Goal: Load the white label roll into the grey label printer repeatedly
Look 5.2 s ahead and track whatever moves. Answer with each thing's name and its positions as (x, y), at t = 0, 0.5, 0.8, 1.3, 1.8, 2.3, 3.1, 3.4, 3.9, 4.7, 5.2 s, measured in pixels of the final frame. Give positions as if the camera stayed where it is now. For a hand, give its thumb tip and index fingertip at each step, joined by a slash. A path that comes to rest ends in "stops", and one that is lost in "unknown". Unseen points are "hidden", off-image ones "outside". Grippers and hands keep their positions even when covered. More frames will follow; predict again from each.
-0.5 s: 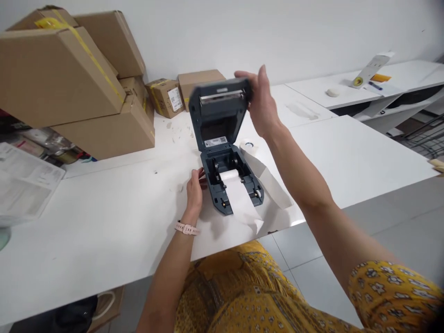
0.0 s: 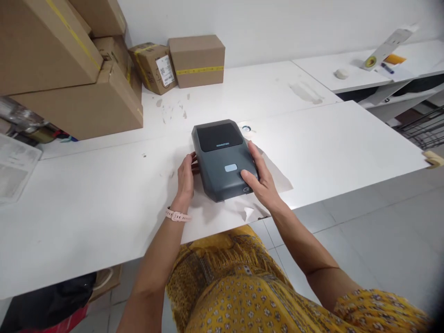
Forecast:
grey label printer: (223, 160) (225, 160) (225, 161) (225, 163) (224, 163) (226, 165) (225, 162) (228, 150) (220, 136) stops
small white label roll: (244, 209) (244, 209) (244, 209) (241, 208) (237, 206) (234, 201) (234, 204) (224, 162) (224, 162) (216, 142) (215, 144)
left hand: (189, 153)/(198, 153) (210, 170)/(206, 158) (218, 173)/(196, 157) (228, 204)/(228, 215) (243, 201)/(242, 206) (241, 200)/(241, 206) (238, 202)/(239, 216) (186, 191)/(197, 190) (213, 157)/(193, 137) (209, 160)/(194, 137) (206, 163)/(192, 138)
right hand: (243, 171)/(247, 142) (243, 169)/(249, 150) (244, 171)/(247, 151) (244, 170)/(246, 151) (244, 169)/(245, 151) (241, 175)/(229, 169) (245, 182)/(236, 164) (275, 171)/(266, 142) (259, 44)/(242, 16) (216, 128)/(220, 140) (218, 127)/(224, 133)

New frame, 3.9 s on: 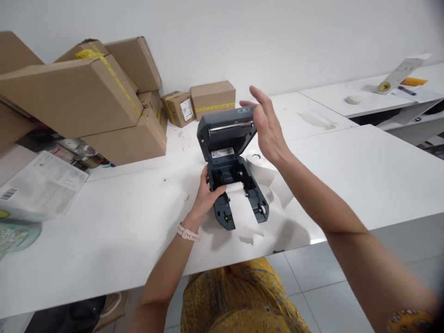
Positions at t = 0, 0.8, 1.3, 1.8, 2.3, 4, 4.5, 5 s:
grey label printer: (231, 166) (228, 161) (228, 162) (227, 159) stops
small white label roll: (234, 189) (227, 171) (227, 171) (233, 186) (235, 188) (277, 175) stops
large white label roll: (256, 162) (256, 162) (256, 162) (256, 162) (256, 162) hidden (229, 177) (228, 178)
right hand: (258, 108)/(246, 85) (227, 162)/(231, 170) (230, 158)/(235, 161) (222, 168)/(223, 173) (237, 189)/(222, 184) unknown

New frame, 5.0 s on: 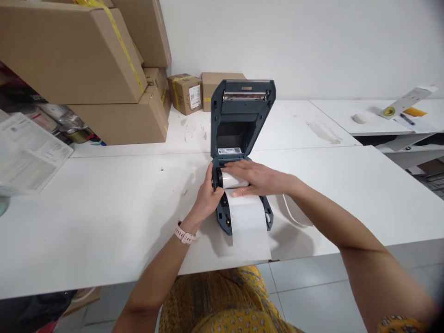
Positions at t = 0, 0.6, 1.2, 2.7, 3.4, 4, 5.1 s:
grey label printer: (238, 157) (240, 157) (245, 162) (244, 188) stops
large white label roll: (234, 179) (237, 179) (237, 181) (254, 251) (255, 251) (257, 257) (251, 248)
left hand: (223, 187)/(212, 161) (225, 185)/(212, 164) (255, 247)/(255, 218) (232, 216)/(208, 191) (251, 256)/(249, 265) (246, 254)/(233, 283) (242, 231)/(210, 193)
right hand: (231, 200)/(221, 175) (233, 252)/(233, 216) (299, 188)/(290, 165) (263, 211)/(267, 184) (265, 212)/(258, 192) (266, 211)/(253, 199) (278, 209)/(262, 188)

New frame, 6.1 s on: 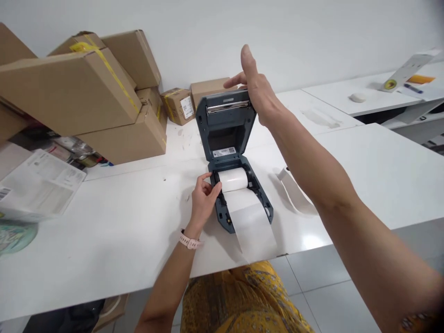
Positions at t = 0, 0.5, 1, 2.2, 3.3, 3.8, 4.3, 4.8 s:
small white label roll: (285, 173) (285, 173) hidden (286, 172) (239, 187) (231, 186) (232, 189) (234, 189)
large white label roll: (233, 179) (232, 180) (234, 179) (265, 163) stops
left hand: (219, 182)/(213, 176) (219, 187)/(213, 174) (218, 188)/(208, 167) (218, 187)/(209, 168) (218, 188)/(209, 169) (219, 188)/(210, 170) (223, 185)/(213, 171) (224, 185)/(215, 172)

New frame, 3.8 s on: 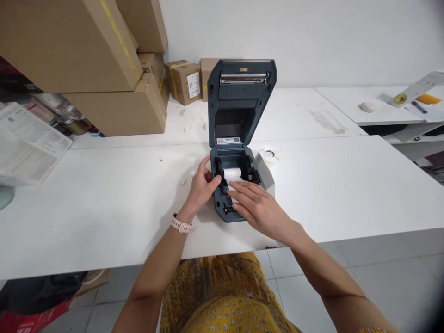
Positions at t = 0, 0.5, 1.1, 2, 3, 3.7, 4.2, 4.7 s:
grey label printer: (237, 148) (236, 148) (236, 147) (239, 153) (238, 180) stops
small white label roll: (232, 175) (234, 178) (235, 178) (236, 181) (252, 229) (252, 229) (252, 229) (248, 229)
left hand: (219, 175)/(211, 156) (223, 173)/(214, 157) (225, 173)/(216, 159) (248, 246)/(254, 223) (223, 210)/(226, 188) (216, 181)/(217, 172) (257, 239)/(248, 212) (251, 226)/(257, 235)
right hand: (234, 203)/(225, 193) (229, 224)/(223, 209) (234, 226)/(227, 210) (299, 34)/(254, 66) (266, 196)/(264, 176) (263, 175)/(256, 160) (245, 188)/(260, 151) (245, 187)/(260, 151)

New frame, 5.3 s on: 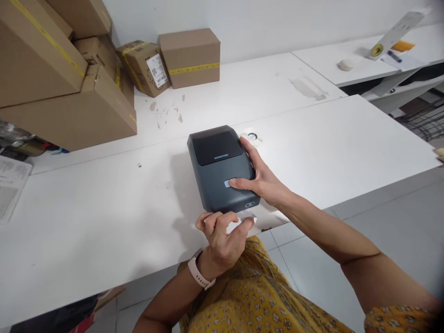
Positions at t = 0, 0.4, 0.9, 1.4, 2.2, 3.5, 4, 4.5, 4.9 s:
grey label printer: (223, 169) (227, 167) (213, 145) (212, 140) (207, 141) (216, 140) stops
small white label roll: (240, 222) (236, 210) (220, 173) (218, 174) (218, 174) (266, 159) stops
large white label roll: (252, 138) (252, 138) (252, 138) (252, 138) (252, 138) (252, 141) (217, 166) (217, 165) (209, 165)
left hand: (241, 216)/(251, 222) (240, 221)/(249, 226) (238, 221)/(249, 225) (227, 219)/(229, 210) (201, 178)/(187, 147) (204, 175)/(190, 147) (205, 175)/(191, 147) unknown
right hand: (228, 181)/(238, 136) (271, 194)/(264, 152) (237, 17)/(219, 6) (252, 59)/(246, 47) (219, 173)/(204, 171) (253, 151)/(247, 135) (224, 178)/(209, 158) (214, 178)/(206, 155) (232, 216)/(215, 191)

